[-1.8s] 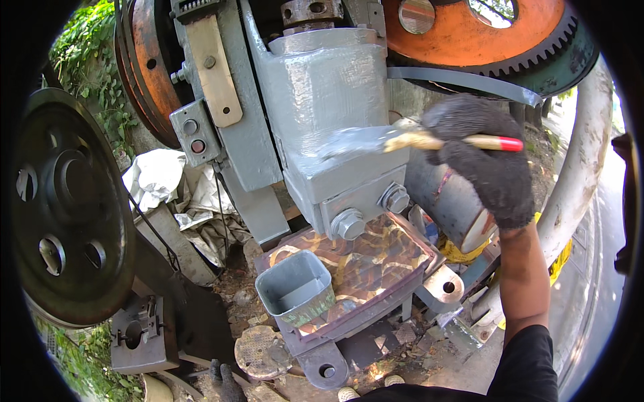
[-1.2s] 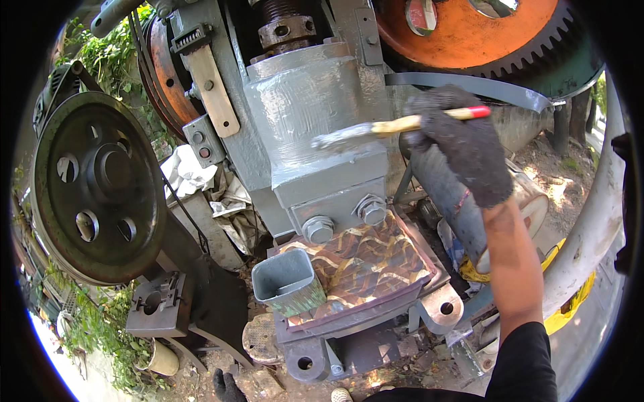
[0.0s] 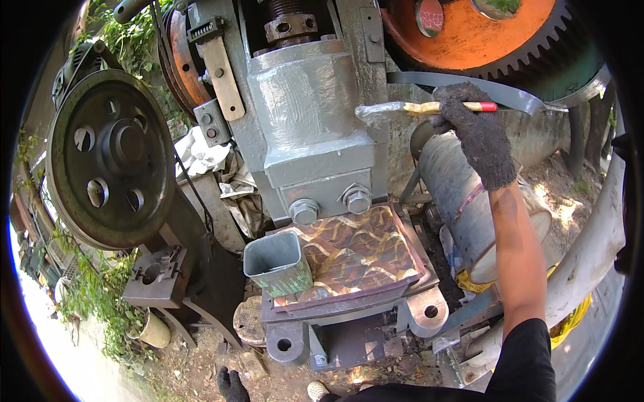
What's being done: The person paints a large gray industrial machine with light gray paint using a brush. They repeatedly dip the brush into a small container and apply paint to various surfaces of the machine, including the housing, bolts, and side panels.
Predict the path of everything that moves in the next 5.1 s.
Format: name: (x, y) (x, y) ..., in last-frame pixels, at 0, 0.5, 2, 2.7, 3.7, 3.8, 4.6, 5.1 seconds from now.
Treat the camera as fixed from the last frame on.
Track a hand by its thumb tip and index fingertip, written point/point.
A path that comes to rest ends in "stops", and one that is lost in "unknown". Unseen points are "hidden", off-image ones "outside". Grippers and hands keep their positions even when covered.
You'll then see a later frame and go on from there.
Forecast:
paintbrush with red-tipped wooden handle: (423, 108) (422, 118) (341, 119) (327, 49) (290, 24) (263, 38) (320, 79) (346, 71)
left hand: (234, 371)/(226, 367) (237, 371)/(228, 367) (246, 357)/(241, 350) (249, 353)/(248, 347) (220, 323)/(218, 319) (219, 323)/(218, 320) (217, 330)/(221, 331) (233, 353)/(228, 350)
right hand: (440, 103)/(434, 96) (438, 120)/(434, 112) (342, 161)/(342, 142) (329, 42)/(336, 33) (289, 2)/outside (264, 31)/(265, 21) (308, 64)/(322, 47) (339, 51)/(343, 49)

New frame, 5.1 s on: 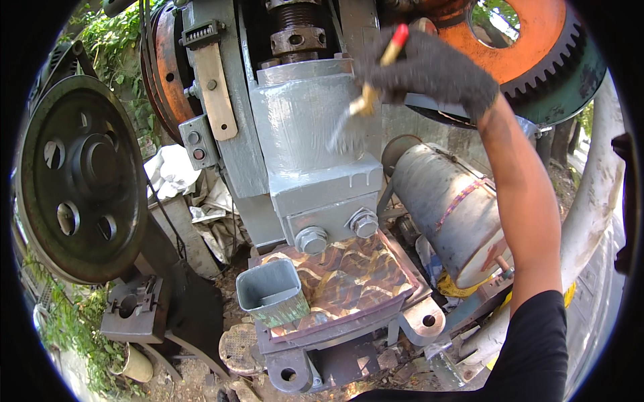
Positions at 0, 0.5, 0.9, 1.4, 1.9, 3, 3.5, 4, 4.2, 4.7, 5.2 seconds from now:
paintbrush with red-tipped wooden handle: (368, 93) (348, 37) (390, 52) (369, 110) (365, 88) (325, 65) (343, 54) (411, 37) (372, 53) (381, 62) (355, 61)
left hand: (232, 388)/(225, 385) outside outside (246, 396)/(241, 396) (253, 396)/(247, 396) (230, 369)/(224, 366) (231, 369)/(228, 368) (245, 384)/(246, 382) (249, 385)/(251, 384) (250, 395)/(244, 394) (256, 397)/(249, 396)
right hand: (367, 73)/(364, 70) (336, 17)/(343, 22) (394, 79)/(389, 54) (378, 168)/(365, 131) (381, 123)/(377, 97) (339, 69)/(334, 54) (371, 64)/(365, 50) (449, 63)/(439, 39) (388, 69)/(377, 41) (403, 80)/(392, 62) (379, 74)/(370, 58)

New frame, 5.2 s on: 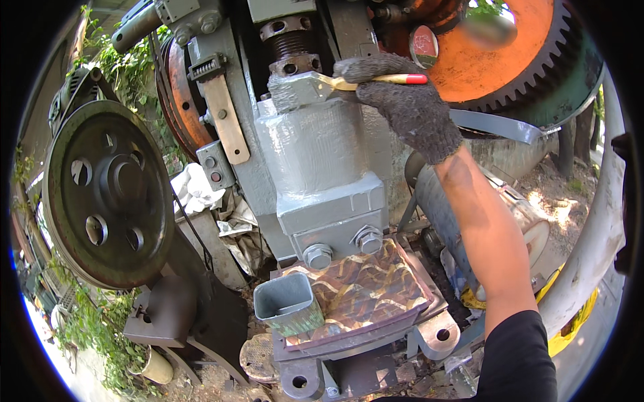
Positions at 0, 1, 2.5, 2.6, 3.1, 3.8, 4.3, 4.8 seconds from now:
paintbrush with red-tipped wooden handle: (344, 85) (366, 87) (384, 72) (392, 72) (331, 55) (378, 69) (410, 78) (413, 84)
left hand: (268, 401)/(262, 401) outside outside outside outside outside outside outside
right hand: (369, 95)/(358, 80) (352, 91)/(352, 70) (401, 53)/(393, 50) (408, 57)/(401, 53) (333, 39)/(334, 36) (393, 54)/(388, 52) (416, 74)/(416, 70) (418, 107)/(426, 74)

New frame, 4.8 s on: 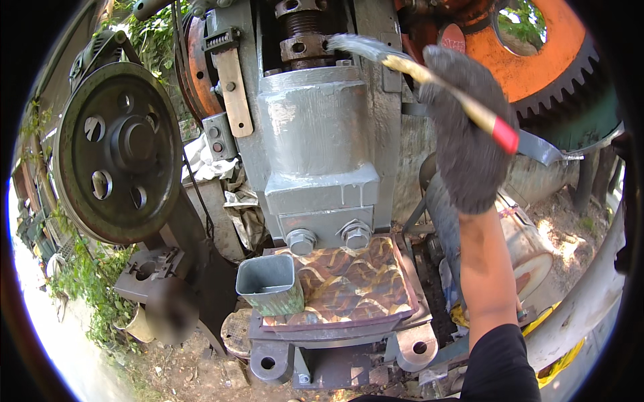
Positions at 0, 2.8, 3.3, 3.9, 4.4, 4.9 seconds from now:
paintbrush with red-tipped wooden handle: (418, 73) (384, 193) (374, 219) (427, 147) (366, 227) (384, 234)
right hand: (420, 99)/(433, 64) (383, 224)/(381, 201) (379, 247)/(371, 226) (441, 173)/(439, 149) (389, 240)/(388, 230) (372, 252)/(380, 239)

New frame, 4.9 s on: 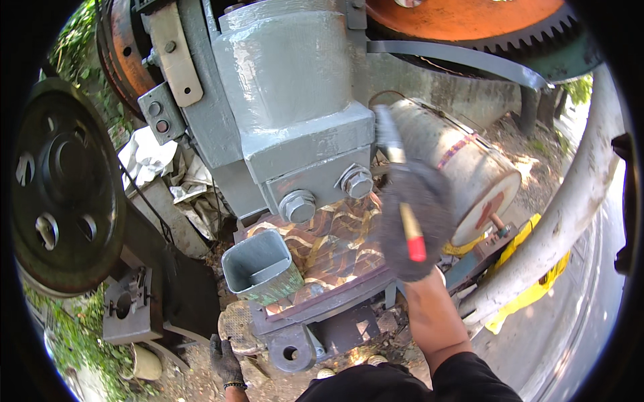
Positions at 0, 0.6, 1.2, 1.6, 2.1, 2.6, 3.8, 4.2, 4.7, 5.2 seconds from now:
paintbrush with red-tipped wooden handle: (399, 171) (403, 167) (241, 247) (427, 174) (263, 239) (238, 247) (363, 173) (416, 175) (471, 173) (480, 270)
left hand: (225, 342)/(215, 336) (221, 338)/(215, 332) (224, 332)/(219, 324) (216, 338)/(212, 331) (221, 338)/(217, 331) (225, 339)/(221, 332) (221, 345)/(217, 339) (218, 324)/(192, 297) (278, 308)/(251, 263) (283, 293)/(248, 258)
right hand: (389, 195)/(397, 177) (416, 175)/(416, 164) (251, 286)/(235, 260) (419, 182)/(418, 169) (262, 277)/(253, 259) (242, 281)/(227, 260) (371, 185)/(367, 173) (435, 184)/(434, 163) (484, 182)/(483, 166) (495, 271)/(486, 256)

